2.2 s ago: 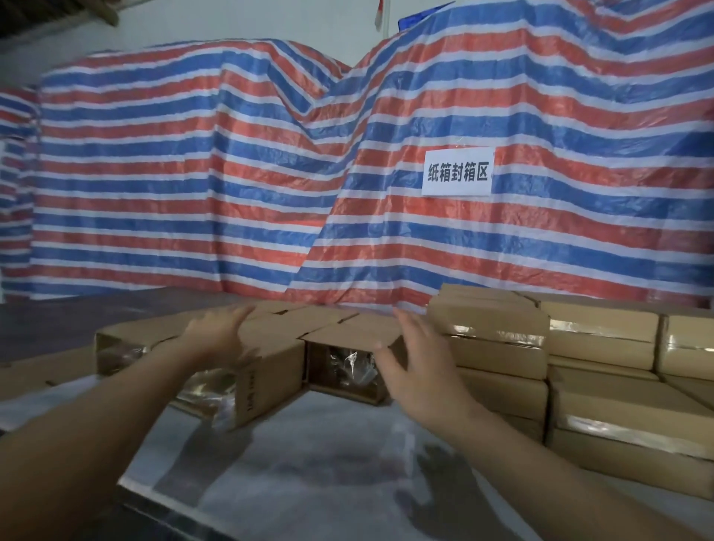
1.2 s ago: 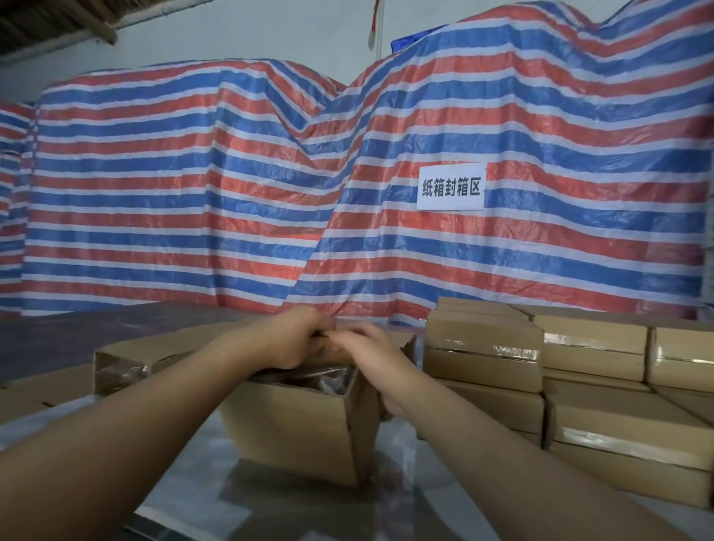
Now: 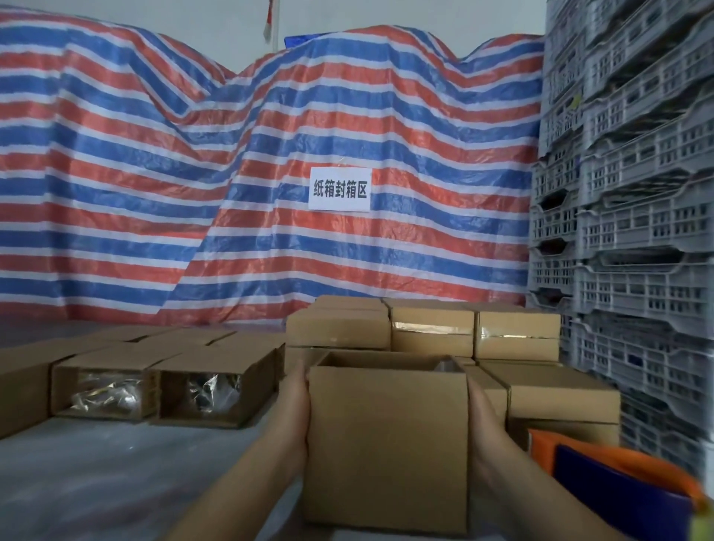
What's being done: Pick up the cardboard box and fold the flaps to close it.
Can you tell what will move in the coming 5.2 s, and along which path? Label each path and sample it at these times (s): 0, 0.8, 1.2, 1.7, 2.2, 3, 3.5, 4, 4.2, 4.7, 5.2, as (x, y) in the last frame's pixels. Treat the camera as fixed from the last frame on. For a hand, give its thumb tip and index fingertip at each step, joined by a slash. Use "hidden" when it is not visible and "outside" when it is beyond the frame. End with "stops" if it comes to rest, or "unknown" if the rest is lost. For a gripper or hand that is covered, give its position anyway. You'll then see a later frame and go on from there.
left hand: (310, 343)/(347, 365) (345, 363)/(346, 375) (345, 361)/(347, 373) (347, 350)/(349, 364) (333, 360)/(357, 377) (333, 395)/(355, 412) (329, 369)/(358, 382) (317, 358)/(358, 380) (321, 360)/(352, 373) (336, 368)/(352, 373) (340, 386)/(331, 358)
right hand: (449, 367)/(423, 394) (448, 366)/(443, 376) (406, 392)/(409, 394) (391, 355)/(415, 376) (473, 363)/(429, 390) (486, 366)/(432, 392) (471, 358)/(426, 391) (443, 392)/(428, 388) (441, 392)/(428, 387) (438, 383)/(448, 361) (440, 395)/(443, 373)

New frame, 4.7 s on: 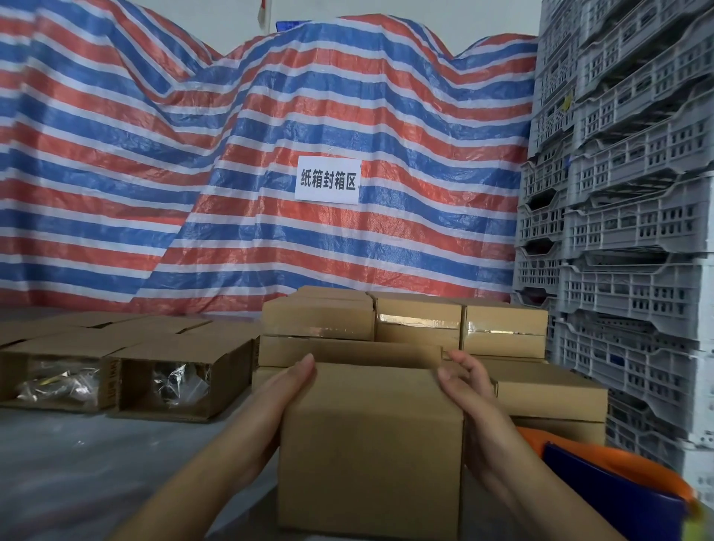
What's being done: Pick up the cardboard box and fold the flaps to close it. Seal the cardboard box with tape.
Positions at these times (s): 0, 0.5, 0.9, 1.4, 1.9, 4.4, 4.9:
brown cardboard box: (370, 444) (372, 449) (372, 455) (374, 452) (373, 465) (394, 457) (394, 457)
orange and blue tape dispenser: (614, 487) (614, 487) (614, 487) (614, 487) (614, 487) hidden (417, 343)
left hand: (313, 357)/(330, 362) (317, 377)/(308, 346) (316, 376)/(308, 335) (323, 373)/(333, 358) (421, 433)/(402, 376) (342, 289)/(366, 322) unknown
right hand: (424, 374)/(434, 353) (425, 389)/(429, 366) (427, 391)/(433, 342) (430, 391)/(419, 367) (429, 392)/(420, 367) unknown

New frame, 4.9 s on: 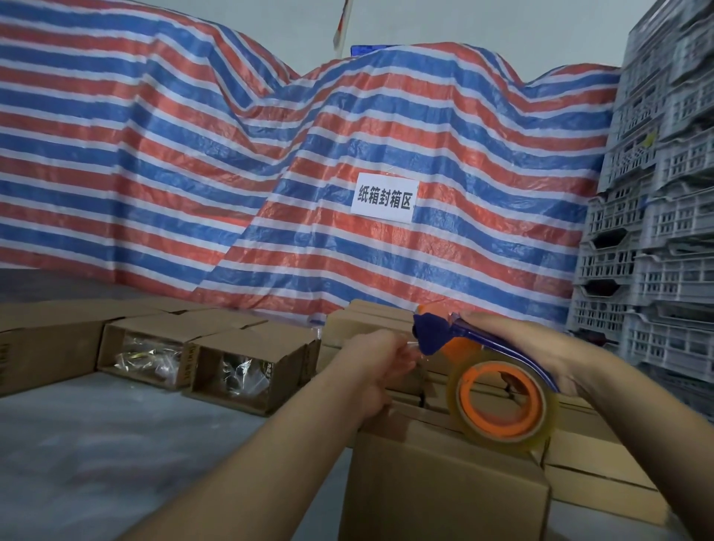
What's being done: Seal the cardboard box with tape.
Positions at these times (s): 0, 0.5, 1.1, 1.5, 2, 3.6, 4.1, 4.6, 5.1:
brown cardboard box: (446, 482) (446, 482) (446, 482) (446, 482) (446, 482) (446, 500) (448, 502) stops
orange and blue tape dispenser: (491, 383) (508, 391) (474, 396) (471, 394) (470, 397) (479, 399) (522, 411) (566, 423) (650, 483)
right hand: (463, 323)/(454, 335) (455, 330)/(445, 342) (408, 350)/(429, 378) (406, 349)/(429, 374) (405, 348)/(423, 371) (422, 355)/(435, 375) unknown

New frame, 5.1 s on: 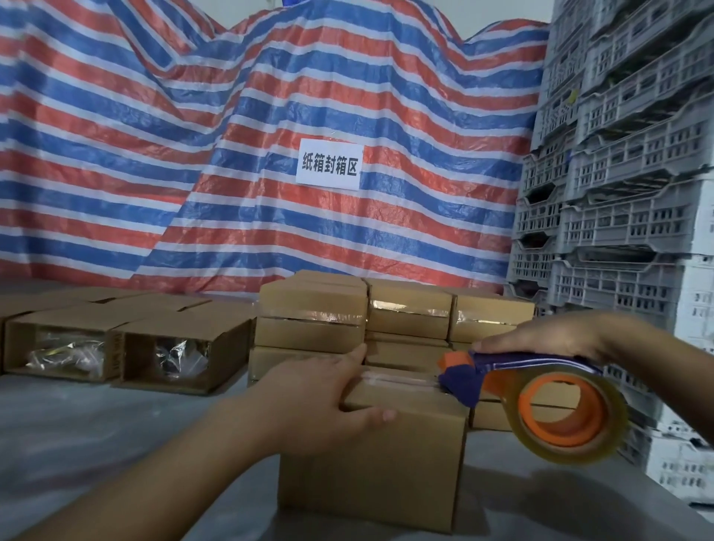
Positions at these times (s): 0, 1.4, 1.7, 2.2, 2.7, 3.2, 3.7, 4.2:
orange and blue tape dispenser: (541, 399) (575, 403) (562, 429) (526, 455) (554, 451) stops
left hand: (391, 412)/(372, 339) (476, 446)/(468, 374) (476, 445)/(464, 373) (475, 443)/(462, 373) (475, 445)/(463, 379) (463, 379)/(438, 319) (296, 340)/(325, 339) (316, 410)/(323, 393)
right hand: (475, 349)/(497, 383) (483, 372)/(542, 382) (510, 399)/(556, 392) (506, 437)/(556, 466) (464, 293)/(451, 303) (429, 350)/(420, 355) (451, 364)/(428, 376) (418, 434)/(447, 375)

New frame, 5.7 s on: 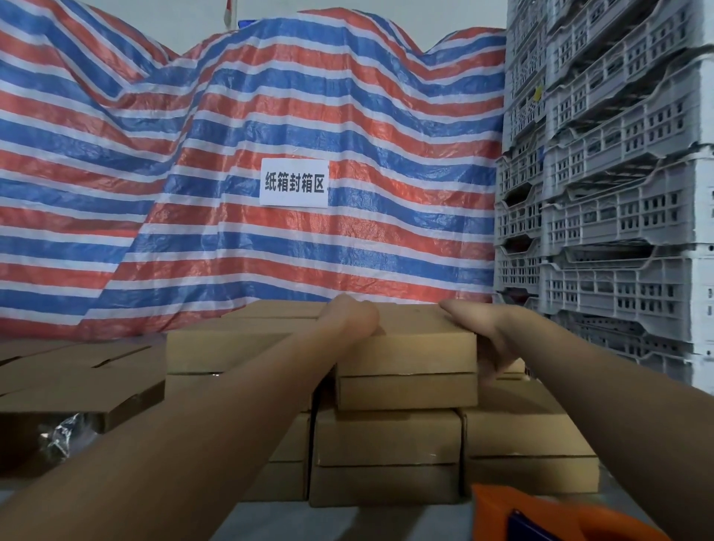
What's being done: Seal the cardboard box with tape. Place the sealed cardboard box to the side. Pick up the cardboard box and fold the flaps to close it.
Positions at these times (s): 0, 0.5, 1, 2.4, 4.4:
brown cardboard box: hidden (383, 367) (379, 364) (357, 364) (357, 364)

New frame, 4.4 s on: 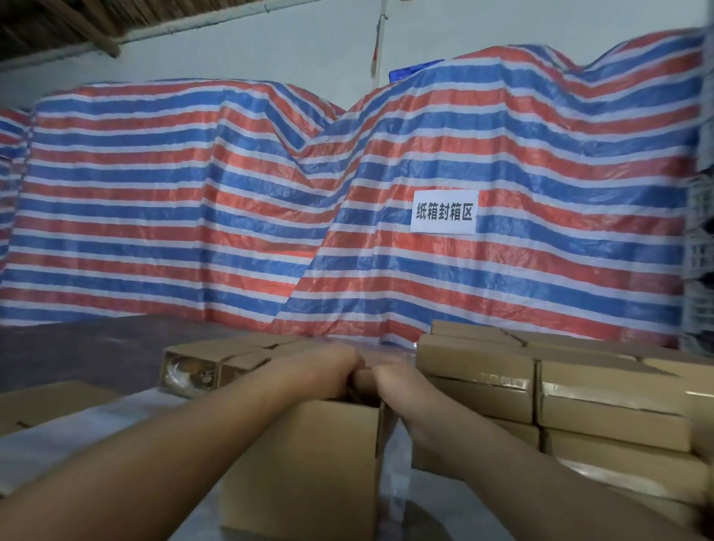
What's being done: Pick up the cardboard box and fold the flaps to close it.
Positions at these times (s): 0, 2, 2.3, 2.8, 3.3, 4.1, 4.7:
brown cardboard box: (303, 457) (609, 493) (613, 492) (604, 501) (606, 499) (608, 505) (605, 519)
left hand: (395, 375)/(379, 383) (528, 414)/(549, 432) (542, 430)/(557, 445) (531, 430)/(512, 417) (525, 414)/(522, 419) (506, 399)/(527, 433) (536, 430)/(535, 431)
right hand: (363, 375)/(357, 387) (667, 438)/(643, 465) (666, 427)/(643, 461) (675, 431)/(644, 462) (675, 427)/(639, 458) (648, 467)/(626, 478) (637, 443)/(612, 467)

